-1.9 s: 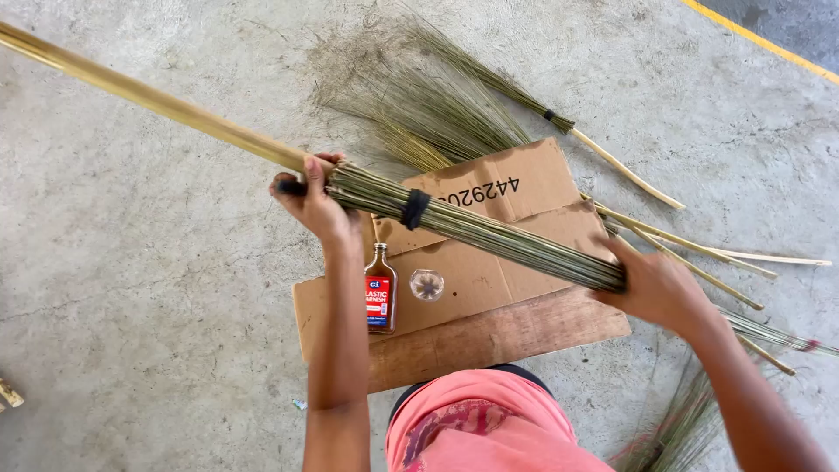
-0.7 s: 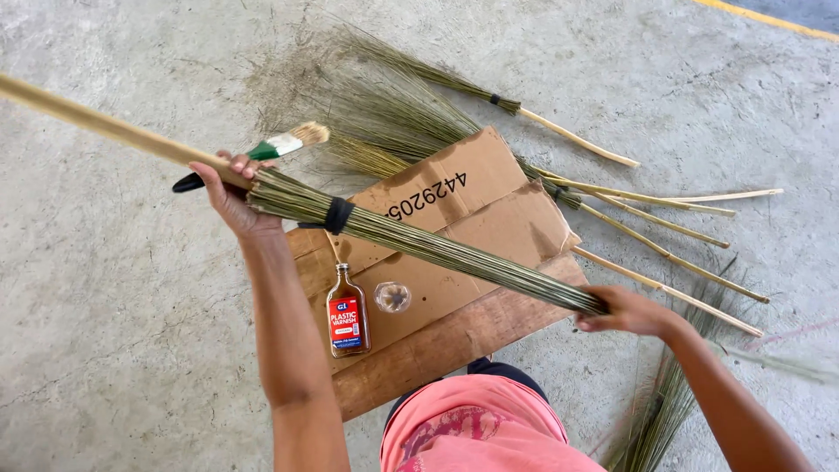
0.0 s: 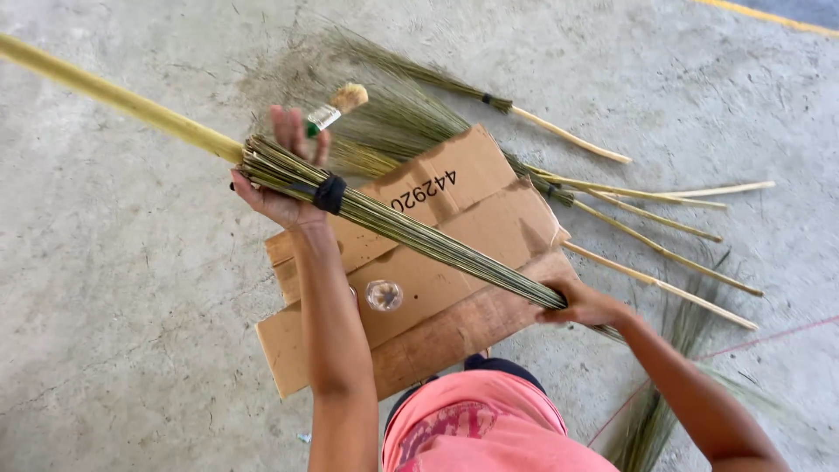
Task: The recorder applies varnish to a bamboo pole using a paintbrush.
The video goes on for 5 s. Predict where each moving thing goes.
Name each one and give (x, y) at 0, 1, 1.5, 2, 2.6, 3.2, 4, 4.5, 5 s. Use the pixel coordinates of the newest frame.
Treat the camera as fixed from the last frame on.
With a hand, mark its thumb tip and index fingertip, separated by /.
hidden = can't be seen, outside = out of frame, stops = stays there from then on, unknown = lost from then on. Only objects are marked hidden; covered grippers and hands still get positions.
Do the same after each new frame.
grass broom with long bamboo handle: (269, 164) (61, 160) (102, 159) (139, 157) (415, 189) (550, 311) (592, 368) (576, 366) (569, 336)
green-handled paintbrush: (312, 127) (42, 189) (61, 190) (78, 191) (260, 265) (96, 429) (187, 366) (223, 314) (237, 291)
thin red string: (734, 349) (759, 397) hidden hidden hidden hidden outside stops
left hand: (229, 168)/(263, 123) (39, 142)/(80, 146) unknown
right hand: (536, 325)/(523, 293) (773, 400)/(773, 396) unknown

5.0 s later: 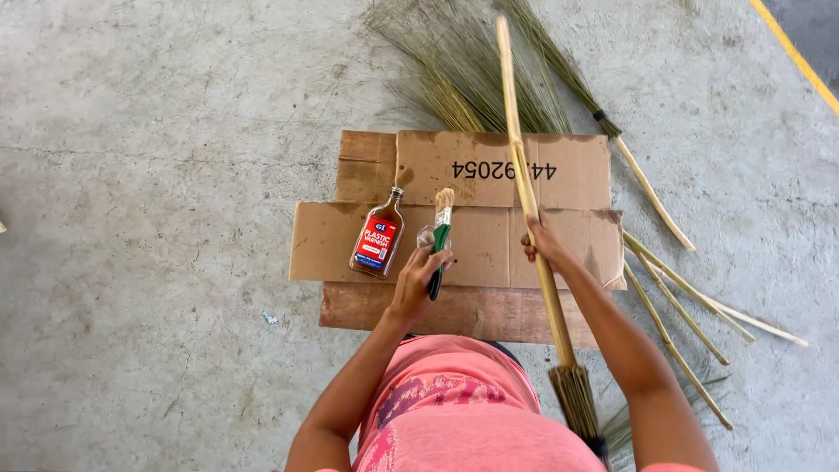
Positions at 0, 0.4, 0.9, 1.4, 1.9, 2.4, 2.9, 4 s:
grass broom with long bamboo handle: (569, 380) (476, 175) (470, 192) (583, 284) (582, 284) (516, 208) stops
green-handled paintbrush: (440, 240) (422, 229) (418, 234) (488, 242) (468, 245) stops
glass varnish bottle with red label: (379, 237) (379, 237) (379, 237) (379, 237) (379, 237) (381, 237) (383, 258) (347, 306)
small silver bottle cap: (397, 191) (397, 191) (397, 191) (397, 191) (397, 191) (397, 191) (418, 219) (429, 264)
left hand: (441, 267)/(448, 252) (437, 267)/(436, 254) (433, 279)/(435, 265) (497, 289)/(499, 266) (483, 284)/(494, 260) (415, 266)/(373, 221) (419, 269)/(378, 236) (433, 323)/(405, 260)
right hand: (529, 212)/(527, 211) (481, 199)/(494, 180) (471, 220)/(485, 188) (517, 247)/(531, 215) (526, 256)/(542, 226) (493, 226)/(499, 199) (434, 216)/(450, 215) (461, 290)/(441, 264)

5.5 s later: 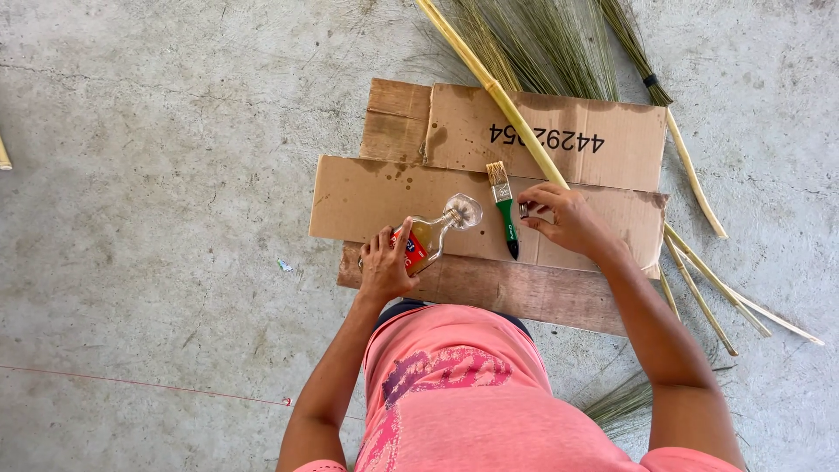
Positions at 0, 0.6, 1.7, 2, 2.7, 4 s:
small silver bottle cap: (524, 210) (523, 212) (526, 209) (517, 198) (485, 209) (464, 220)
left hand: (415, 278)/(408, 219) (416, 277)/(414, 217) (412, 275)/(417, 216) (422, 268)/(419, 210) (440, 270)/(429, 203) (445, 275)/(431, 204)
right hand: (524, 223)/(518, 201) (521, 224)/(517, 203) (525, 222)/(520, 201) (519, 211)/(512, 188) (497, 211)/(484, 196) (477, 194)/(496, 200)

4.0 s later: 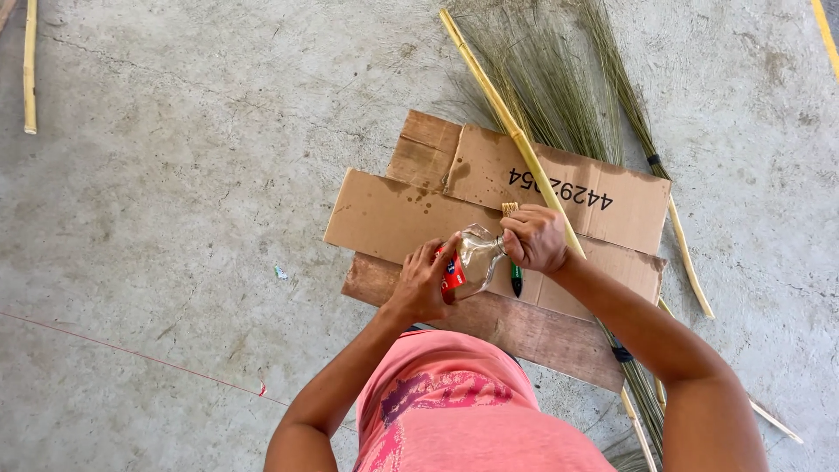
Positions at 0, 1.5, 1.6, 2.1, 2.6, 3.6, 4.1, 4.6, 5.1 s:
grass broom with long bamboo handle: (607, 330) (607, 330) (607, 330) (607, 330) (600, 306) (596, 316) (602, 310) (607, 305) (612, 304)
green-handled paintbrush: (515, 273) (520, 239) (533, 229) (485, 226) (425, 228) (456, 228) (454, 207) (459, 204) (454, 199)
glass varnish bottle with red label: (468, 264) (471, 156) stops
small silver bottle cap: (506, 244) (500, 125) stops
left hand: (456, 305)/(456, 234) (459, 243)/(458, 217) (485, 263)/(497, 242) (489, 250)/(494, 229) (431, 237)/(427, 224) (462, 237)/(463, 221) (453, 226)/(456, 210) (458, 221)/(463, 205) (455, 218)/(458, 202)
right hand: (503, 230)/(517, 239) (516, 263)/(525, 261) (520, 255)/(526, 254) (511, 257)/(515, 239) (549, 222)/(568, 212) (548, 235)/(561, 233) (554, 220)/(563, 228) (557, 212)/(568, 220) (564, 207)/(575, 215)

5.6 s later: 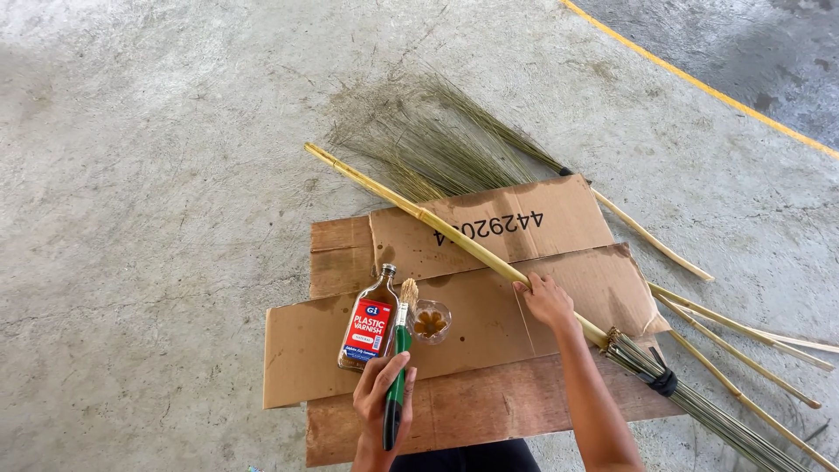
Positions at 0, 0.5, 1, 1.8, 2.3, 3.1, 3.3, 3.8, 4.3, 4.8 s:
grass broom with long bamboo handle: (624, 349) (612, 347) (624, 345) (646, 429) outside outside stops
green-handled paintbrush: (400, 351) (397, 352) (402, 326) (427, 356) (427, 362) (406, 375) (409, 377) (400, 374) (402, 365) (387, 282)
left hand: (413, 368)/(405, 352) (411, 366)/(401, 350) (407, 337)/(398, 324) (436, 353)/(428, 345) (435, 360)/(425, 350) (418, 369)/(408, 364) (419, 372)/(410, 366) (411, 367)/(403, 364) (407, 357)/(401, 361) (384, 272)/(388, 277)
right hand: (516, 283)/(530, 283) (512, 286)/(525, 286) (512, 286)/(524, 277) (515, 277)/(509, 285) (549, 299)/(520, 315) (511, 337)/(492, 336) (512, 336)/(493, 335) (514, 335)/(495, 336) (516, 326)/(494, 335) (515, 329)/(492, 340)

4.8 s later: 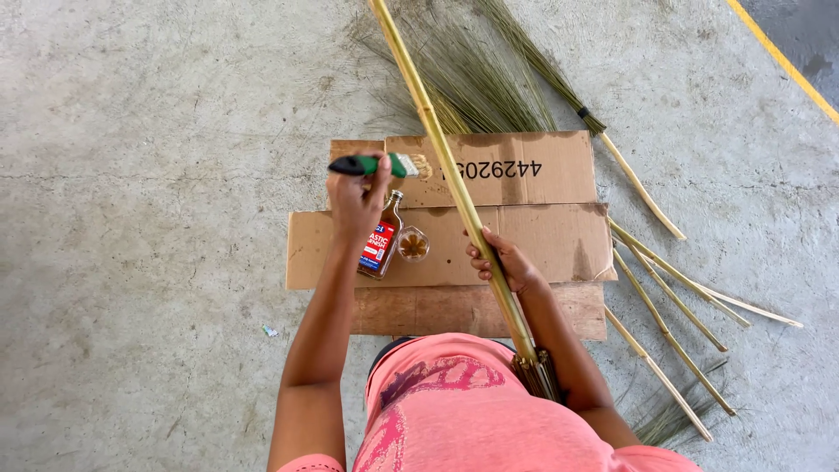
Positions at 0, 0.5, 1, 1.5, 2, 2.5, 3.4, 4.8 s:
grass broom with long bamboo handle: (534, 367) (531, 372) (530, 375) (528, 375) (534, 367) (532, 369) (531, 371) (539, 387)
green-handled paintbrush: (383, 165) (409, 137) (420, 145) (451, 137) (435, 148) (471, 149) (440, 134) (477, 157)
left hand: (380, 156)/(385, 162) (425, 138)/(419, 143) (428, 133)/(422, 140) (457, 141)/(446, 141) (442, 141)/(436, 145) (478, 147)/(468, 143) (455, 136)/(446, 136) (483, 161)/(476, 155)
right hand: (487, 228)/(467, 235) (479, 237)/(463, 238) (470, 247)/(464, 235) (460, 260)/(473, 233) (487, 234)/(481, 225) (476, 245)/(479, 229) (476, 250)/(485, 229) (479, 258)/(478, 252)

